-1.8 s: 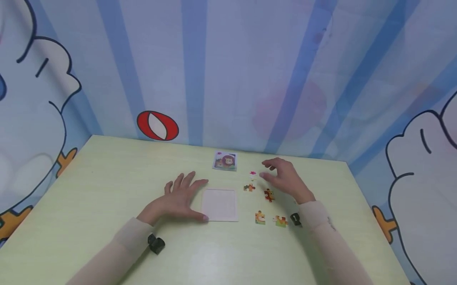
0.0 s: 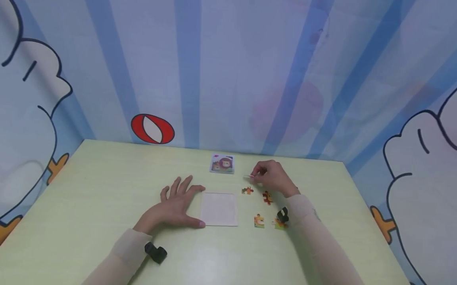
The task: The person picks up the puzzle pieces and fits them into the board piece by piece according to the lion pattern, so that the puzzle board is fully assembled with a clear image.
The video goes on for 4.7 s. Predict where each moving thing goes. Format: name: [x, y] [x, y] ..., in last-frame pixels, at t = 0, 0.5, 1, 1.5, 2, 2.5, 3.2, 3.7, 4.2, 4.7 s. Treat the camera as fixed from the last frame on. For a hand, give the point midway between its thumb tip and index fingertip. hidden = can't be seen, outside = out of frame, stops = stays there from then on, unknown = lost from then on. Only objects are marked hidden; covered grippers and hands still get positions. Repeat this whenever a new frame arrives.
white puzzle piece with pink flower: [249, 177] [246, 174] [238, 180] [229, 187] [221, 194] [217, 198] [212, 198] stops
right hand: [250, 175] [246, 169] [238, 174] [231, 180] [223, 186] [219, 190] [216, 190] [212, 190] stops

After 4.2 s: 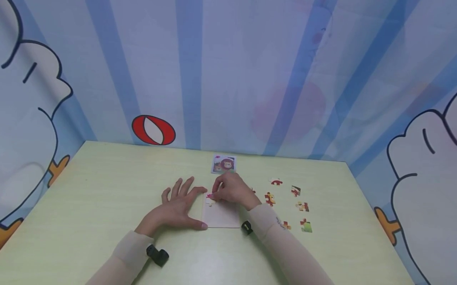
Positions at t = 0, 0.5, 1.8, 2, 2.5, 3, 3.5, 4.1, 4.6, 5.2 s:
white puzzle piece with red mane arc: [276, 181] [276, 181] [276, 181] [275, 181] [274, 180] [271, 177] [255, 177] [235, 187] [224, 195] [220, 198]
right hand: [213, 191] [213, 190] [267, 174] [271, 176] [272, 177] [269, 172] [254, 174] [236, 182] [226, 189] [221, 192]

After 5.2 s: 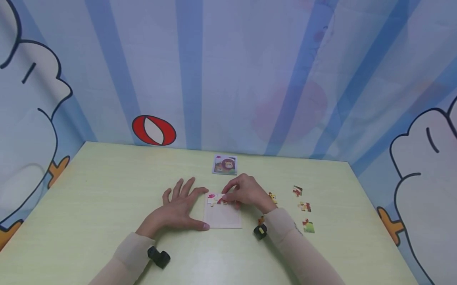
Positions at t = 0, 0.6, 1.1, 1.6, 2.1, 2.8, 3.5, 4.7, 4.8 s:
corner puzzle piece with brown branch: [298, 191] [298, 191] [298, 191] [298, 191] [298, 191] [298, 191] [297, 190] [273, 182] [271, 181]
right hand: [223, 193] [223, 192] [236, 183] [253, 178] [271, 175] [288, 180] [291, 185] [269, 175] [267, 175]

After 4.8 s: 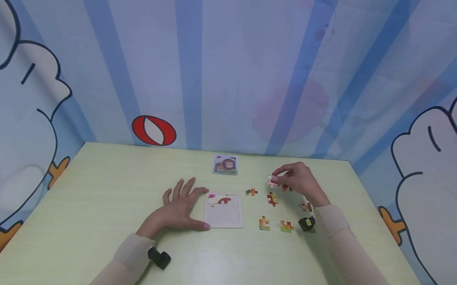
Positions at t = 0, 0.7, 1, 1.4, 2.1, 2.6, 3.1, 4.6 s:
corner puzzle piece with brown branch: [272, 181] [250, 187] [241, 192] [234, 198] stops
right hand: [268, 175] [248, 180] [240, 184] [234, 189] [232, 192] [234, 192] [248, 177] [252, 186]

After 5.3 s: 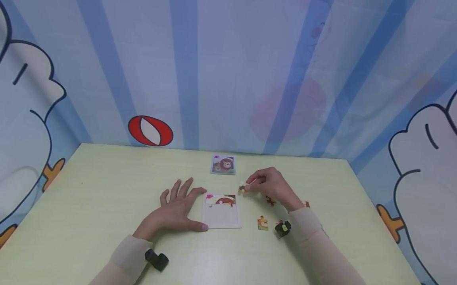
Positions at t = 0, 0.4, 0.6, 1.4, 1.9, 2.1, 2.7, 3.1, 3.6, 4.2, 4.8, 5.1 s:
green and orange puzzle piece: [244, 189] [235, 195] [228, 201] [214, 209] stops
right hand: [244, 183] [236, 188] [229, 192] [215, 199] [214, 200] [214, 200] [215, 200] [220, 193] [239, 187] [256, 187] [268, 193] [266, 194]

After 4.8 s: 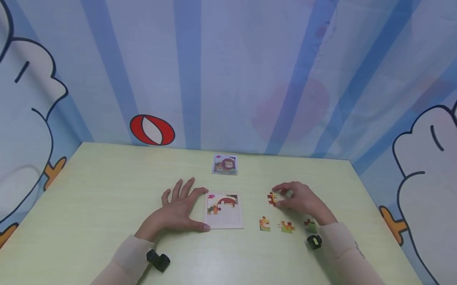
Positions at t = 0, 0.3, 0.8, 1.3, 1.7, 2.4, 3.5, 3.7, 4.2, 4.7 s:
red and yellow puzzle piece: [273, 199] [273, 199] [272, 197] [256, 200] [242, 201] [225, 208] stops
right hand: [270, 194] [268, 194] [268, 189] [254, 190] [240, 191] [223, 198] stops

